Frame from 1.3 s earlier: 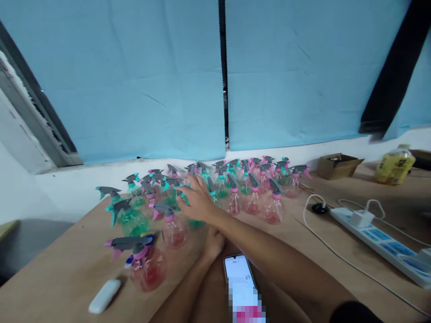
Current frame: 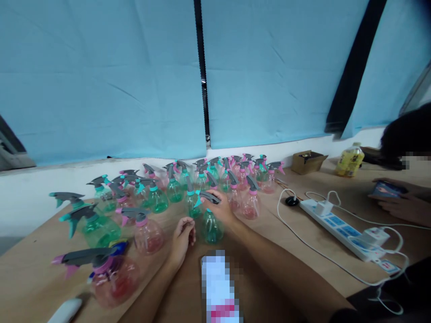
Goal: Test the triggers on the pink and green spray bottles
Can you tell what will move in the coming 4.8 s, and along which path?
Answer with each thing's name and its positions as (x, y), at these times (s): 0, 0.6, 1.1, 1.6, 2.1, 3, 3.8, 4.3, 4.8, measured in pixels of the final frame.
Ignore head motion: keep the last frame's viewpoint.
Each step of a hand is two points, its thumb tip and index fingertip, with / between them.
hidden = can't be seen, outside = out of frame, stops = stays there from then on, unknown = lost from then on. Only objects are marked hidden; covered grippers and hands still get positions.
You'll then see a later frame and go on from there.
green spray bottle: (211, 223) (209, 226) (208, 226) (207, 227) (208, 227) (178, 219) (168, 217) stops
green spray bottle: (194, 201) (194, 201) (194, 201) (194, 201) (194, 201) (194, 201) (188, 204) (204, 217) (209, 224)
left hand: (194, 223)/(192, 223) (194, 224)/(195, 224) (195, 224)/(196, 228) (196, 225)/(196, 228) (195, 227)/(196, 231) (196, 243)/(201, 239) (190, 229)/(190, 221) (190, 231)/(188, 231) (191, 233)/(189, 232)
right hand: (201, 202)/(202, 198) (203, 214)/(196, 213) (203, 215)/(196, 213) (203, 216)/(195, 212) (203, 216)/(195, 214) (167, 211)/(162, 204) (183, 190)/(189, 173) (198, 204)/(192, 196) (202, 211)/(194, 207)

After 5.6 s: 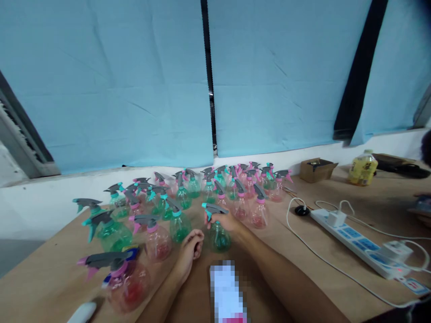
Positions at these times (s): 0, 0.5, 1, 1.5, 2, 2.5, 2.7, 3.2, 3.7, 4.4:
green spray bottle: (219, 231) (218, 232) (214, 227) (207, 217) (198, 210) stops
pink spray bottle: (222, 197) (222, 197) (222, 197) (222, 197) (222, 203) (221, 205) (223, 210) (226, 225) stops
left hand: (203, 238)/(201, 238) (203, 238)/(202, 239) (199, 236)/(204, 233) (202, 233)/(205, 229) (200, 231)/(203, 223) (201, 231)/(204, 224) (201, 231)/(204, 225) (202, 232)/(205, 226) (204, 232)/(205, 229) (204, 232)/(205, 230)
right hand: (212, 220)/(204, 216) (213, 222)/(205, 218) (208, 216)/(205, 203) (206, 218)/(207, 205) (219, 210)/(216, 197) (217, 203)/(224, 190) (218, 203)/(223, 190) (218, 214)/(211, 212) stops

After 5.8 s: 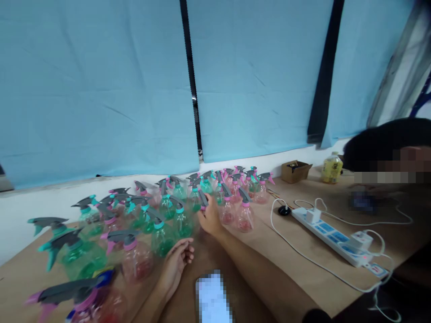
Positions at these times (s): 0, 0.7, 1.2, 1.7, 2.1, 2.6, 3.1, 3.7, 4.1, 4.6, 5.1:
pink spray bottle: (228, 207) (229, 202) (223, 225) (213, 237) (208, 242) (207, 243) (206, 243) (202, 247) (202, 246) (224, 219) (222, 210)
left hand: (190, 244)/(192, 242) (190, 243)/(192, 241) (189, 243)/(192, 239) (191, 243)/(193, 241) (189, 244)/(191, 245) (187, 247)/(184, 254) (189, 245)/(191, 247) stops
right hand: (202, 212)/(204, 194) (219, 194)/(222, 179) (218, 211)/(214, 199) (209, 226)/(199, 223) (201, 229)/(195, 229) (201, 228)/(196, 228) (202, 230)/(195, 228) (202, 230)/(195, 231) (202, 230)/(195, 230) (222, 223)/(227, 201) (223, 217)/(229, 200)

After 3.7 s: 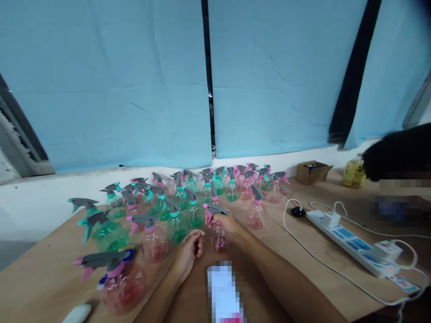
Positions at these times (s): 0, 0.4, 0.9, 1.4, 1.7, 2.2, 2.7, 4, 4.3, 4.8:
pink spray bottle: (219, 232) (219, 232) (239, 210) (237, 202) stops
pink spray bottle: (257, 210) (257, 210) (257, 210) (257, 210) (257, 210) (261, 208) (234, 232) (227, 234) (227, 233) (230, 230)
right hand: (213, 220)/(207, 220) (213, 220)/(207, 220) (232, 216)/(238, 195) (233, 210)/(240, 195) (234, 213)/(243, 194) (258, 197)/(267, 186) (227, 219)/(221, 214) (220, 223)/(215, 220) (220, 223)/(216, 220) (223, 219)/(218, 214)

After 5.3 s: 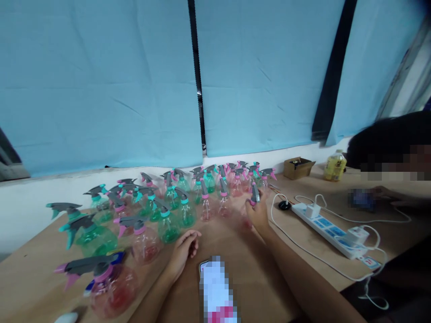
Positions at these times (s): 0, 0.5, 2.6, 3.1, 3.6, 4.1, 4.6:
pink spray bottle: (111, 285) (111, 285) hidden (211, 227) stops
left hand: (197, 234)/(200, 237) (198, 234)/(201, 238) (208, 224)/(205, 227) (197, 236)/(187, 251) (200, 240)/(196, 254) (199, 239)/(196, 254) (198, 237)/(196, 251)
right hand: (248, 201)/(254, 189) (248, 200)/(257, 188) (188, 233)/(184, 225) (204, 218)/(199, 216) (203, 219)/(200, 217) (203, 218)/(198, 216) (202, 217)/(196, 213)

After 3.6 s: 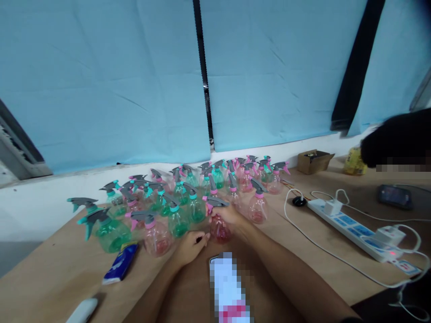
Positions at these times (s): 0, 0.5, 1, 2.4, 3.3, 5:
pink spray bottle: (220, 223) (219, 223) (220, 223) (180, 246) (134, 264) (135, 261)
left hand: (209, 235)/(205, 248) (209, 234)/(206, 248) (207, 232)/(206, 246) (214, 242)/(210, 235) (171, 245)/(166, 240) unknown
right hand: (212, 214)/(209, 212) (212, 214)/(206, 211) (211, 212)/(204, 208) (194, 231)/(186, 230) (221, 225)/(215, 226) (219, 227)/(214, 228)

